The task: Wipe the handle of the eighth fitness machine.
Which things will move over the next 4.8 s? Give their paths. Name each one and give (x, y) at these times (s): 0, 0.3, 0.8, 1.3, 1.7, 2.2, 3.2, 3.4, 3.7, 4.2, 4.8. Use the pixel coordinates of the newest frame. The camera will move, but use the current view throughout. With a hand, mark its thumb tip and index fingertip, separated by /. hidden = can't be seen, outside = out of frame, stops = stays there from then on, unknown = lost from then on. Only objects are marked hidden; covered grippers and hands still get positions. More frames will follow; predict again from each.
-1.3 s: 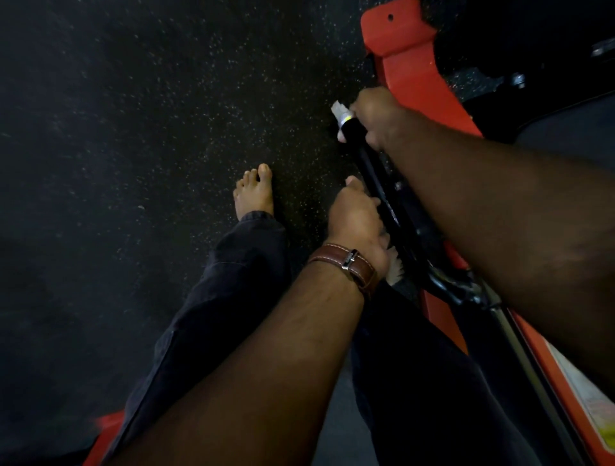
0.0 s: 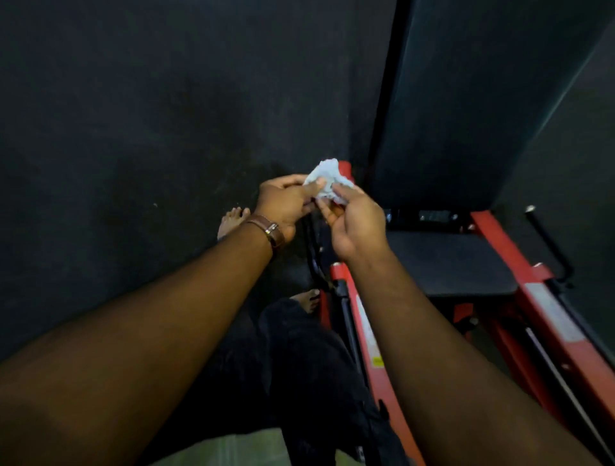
crumpled white wipe: (328, 180) outside hidden hidden hidden hidden hidden hidden hidden hidden hidden
left hand: (322, 181)/(321, 179) (286, 19)/outside unknown
right hand: (330, 185)/(330, 174) outside unknown

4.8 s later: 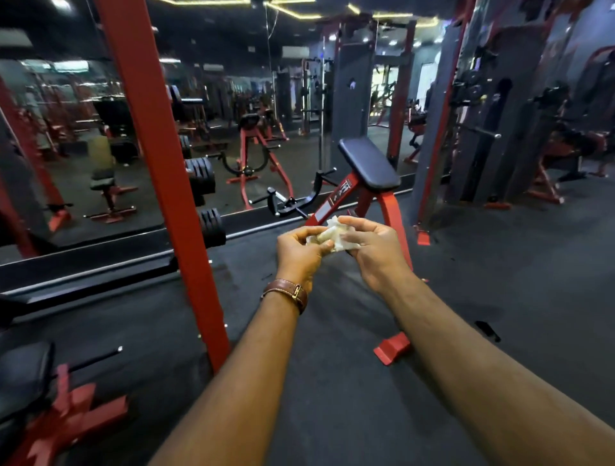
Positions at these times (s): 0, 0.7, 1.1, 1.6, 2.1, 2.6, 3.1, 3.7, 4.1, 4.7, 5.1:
crumpled white wipe: (336, 234) (318, 171) (305, 169) (287, 176) (281, 191) (276, 198) (276, 198) (274, 198) (275, 202) stops
left hand: (332, 244)/(329, 228) (317, 178)/(317, 173) (304, 173)/(305, 169) (286, 179)/(285, 176) (279, 194)/(279, 191) (274, 205)/(272, 204) stops
right hand: (341, 234)/(338, 223) (316, 172)/(317, 172) (303, 167)/(306, 166) (287, 176)/(286, 172) (281, 191)/(280, 190) (276, 200)/(276, 198) (276, 199)/(276, 197) (273, 198)/(273, 199) (276, 202)/(274, 202) stops

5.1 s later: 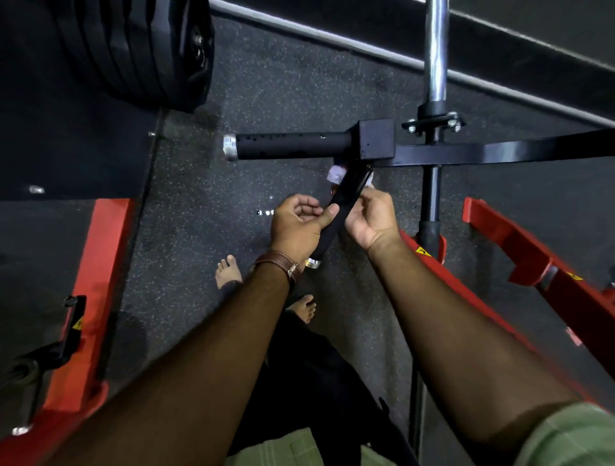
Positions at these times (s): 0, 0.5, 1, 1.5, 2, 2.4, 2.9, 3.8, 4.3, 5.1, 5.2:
crumpled white wipe: (341, 176) (336, 186) (338, 173) (323, 204) (342, 180) (337, 187) (336, 210) (359, 191) (328, 213) hidden hidden
left hand: (333, 210)/(320, 207) (333, 212)/(331, 214) (330, 221)/(332, 211) (327, 224)/(330, 211) (325, 227)/(330, 212) (322, 227)/(328, 213) (321, 228)/(330, 214) (322, 230)/(329, 217) (308, 203)/(323, 218) (302, 204)/(323, 218) (306, 218)/(320, 221)
right hand: (347, 190)/(340, 173) (346, 194)/(337, 181) (340, 181)/(344, 177) (326, 198)/(332, 196) (352, 186)/(351, 181) (349, 195)/(350, 191) (346, 220)/(345, 216) (365, 189)/(366, 192) (328, 217)/(332, 218) (315, 233)/(312, 227) (318, 233)/(316, 224)

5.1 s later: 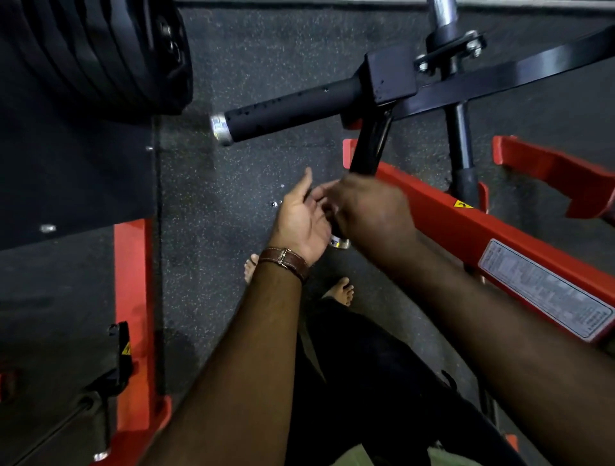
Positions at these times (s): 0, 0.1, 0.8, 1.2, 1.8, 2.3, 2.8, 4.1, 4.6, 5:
crumpled white wipe: hidden hidden (368, 209) (349, 210) (337, 209) (365, 203) (351, 228) (359, 222) (352, 214) hidden
left hand: (317, 179)/(343, 189) (324, 195)/(342, 194) (334, 218)/(344, 199) (332, 225)/(340, 217) (328, 238)/(340, 228) (343, 157)/(353, 166) (369, 153)/(372, 158) (361, 180)/(365, 168) (353, 158)/(359, 167) (338, 155)/(355, 172)
right hand: (338, 208)/(334, 202) (342, 207)/(338, 198) (363, 217)/(368, 203) (352, 219)/(352, 210) (343, 208)/(345, 208) (360, 211)/(353, 202) (350, 231)/(334, 221) (360, 232)/(357, 225) (346, 240)/(341, 219) (329, 227)/(324, 215)

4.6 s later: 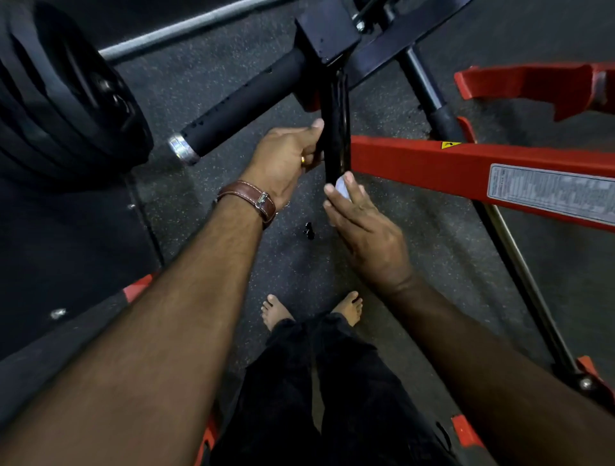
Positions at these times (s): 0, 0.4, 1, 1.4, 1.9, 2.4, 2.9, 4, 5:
crumpled white wipe: (342, 188) hidden hidden hidden (317, 99) (326, 202) (297, 113) (272, 49) (254, 88)
left hand: (323, 132)/(332, 140) (306, 135)/(330, 146) (272, 144)/(329, 155) (271, 146)/(331, 157) (267, 148)/(333, 149) (281, 150)/(326, 153) (269, 139)/(269, 122) (226, 91)/(220, 116) (216, 90)/(230, 118)
right hand: (346, 216)/(334, 197) (325, 208)/(315, 199) (324, 168)/(323, 167) (320, 134)/(314, 129) (325, 116)/(324, 106) (332, 197)/(324, 188) (298, 123)/(309, 107) (268, 84)/(266, 68) (261, 90)/(253, 97)

